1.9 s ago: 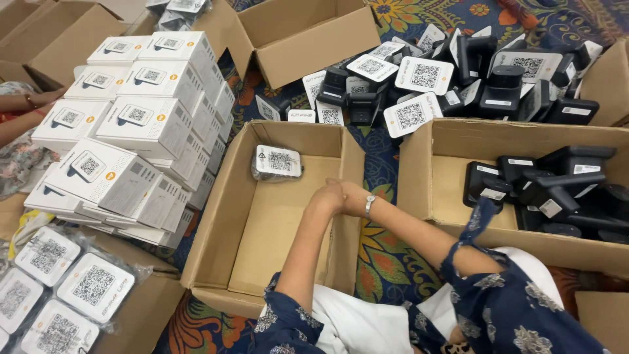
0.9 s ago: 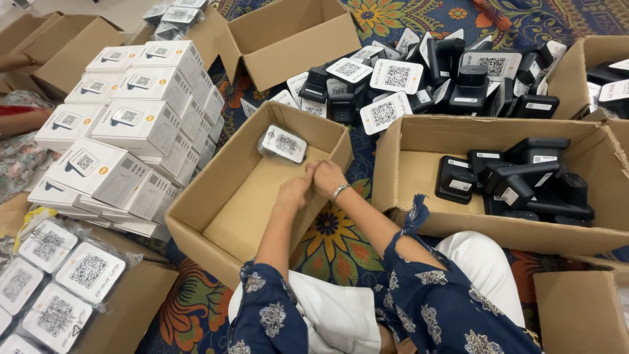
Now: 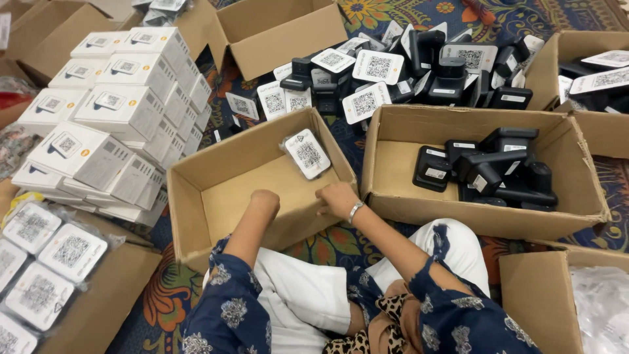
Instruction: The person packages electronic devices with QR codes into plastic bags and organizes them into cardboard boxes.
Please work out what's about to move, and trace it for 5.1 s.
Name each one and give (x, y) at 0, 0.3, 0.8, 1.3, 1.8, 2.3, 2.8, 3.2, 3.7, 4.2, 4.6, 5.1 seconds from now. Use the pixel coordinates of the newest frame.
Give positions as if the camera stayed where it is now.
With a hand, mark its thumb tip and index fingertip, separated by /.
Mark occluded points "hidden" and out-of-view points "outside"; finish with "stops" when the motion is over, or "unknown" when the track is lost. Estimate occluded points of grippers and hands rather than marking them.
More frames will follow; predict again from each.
open cardboard packing box: (260, 192) (260, 224) (298, 215) stops
QR code device in plastic wrap: (307, 154) (319, 193) (350, 203) stops
clear plastic bag: hidden hidden hidden hidden outside (451, 186) (386, 175) (398, 178) (400, 192) (398, 209) (387, 213) (388, 203)
left hand: (267, 210)/(269, 206) (298, 209)/(298, 207) (430, 182)/(438, 171) outside (580, 232)/(604, 217) (436, 190)/(438, 170) (355, 153)/(359, 142) (346, 158)/(345, 154) (342, 153)/(342, 165) (360, 166)/(355, 170) (329, 154)/(332, 159) (343, 168)/(336, 174)
right hand: (317, 212)/(323, 199) (310, 273)/(307, 264) (452, 209)/(448, 200) (626, 268)/outside outside (470, 193)/(462, 186) (451, 203)/(432, 198) (453, 203)/(456, 210) (447, 211)/(433, 194) (445, 221)/(437, 200) (434, 229)/(431, 216) (448, 238)/(437, 235)

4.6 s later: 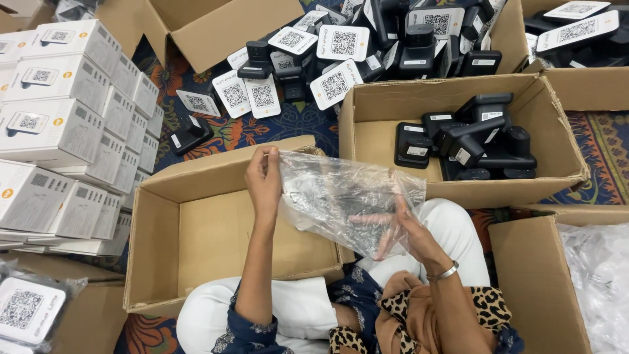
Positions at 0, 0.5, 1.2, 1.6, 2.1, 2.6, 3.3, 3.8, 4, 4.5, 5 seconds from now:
clear plastic bag: (349, 202) (351, 188) (334, 179) (334, 174) (337, 168) (350, 164) (342, 174) (354, 169) (355, 166) (352, 165) (362, 171)
black device with white QR code face: (413, 145) (413, 145) (413, 145) (411, 136) (383, 168) (380, 171) (381, 170) (399, 159) (405, 147) (518, 134) (398, 177)
left hand: (274, 149)/(279, 154) (292, 162)/(287, 169) (370, 205)/(375, 186) (370, 203)/(374, 179) (359, 195)/(365, 176) (361, 180)/(364, 172) (339, 187)/(357, 177) (340, 165)/(347, 157) (339, 163)/(346, 154) (344, 171)/(354, 154) (349, 172)/(370, 138)
right hand: (400, 210)/(396, 196) (416, 213)/(406, 210) (431, 188)/(394, 176) (405, 132)/(416, 119) (375, 170)/(369, 141) (397, 186)/(375, 154) (390, 165)/(382, 168) (408, 165)/(410, 169) (421, 149)/(424, 145) (551, 157)/(537, 136) (446, 161)/(422, 157)

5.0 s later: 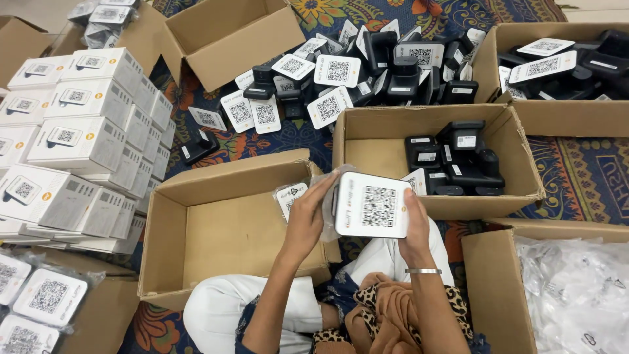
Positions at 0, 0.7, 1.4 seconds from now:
clear plastic bag: (329, 202) (304, 189) (345, 208)
black device with white QR code face: (371, 206) (338, 199) (338, 214)
left hand: (318, 201)/(335, 171) (354, 228)/(364, 196) (354, 230)/(366, 185)
right hand: (414, 191)/(392, 187) (374, 204)/(365, 202) (357, 206)/(360, 205)

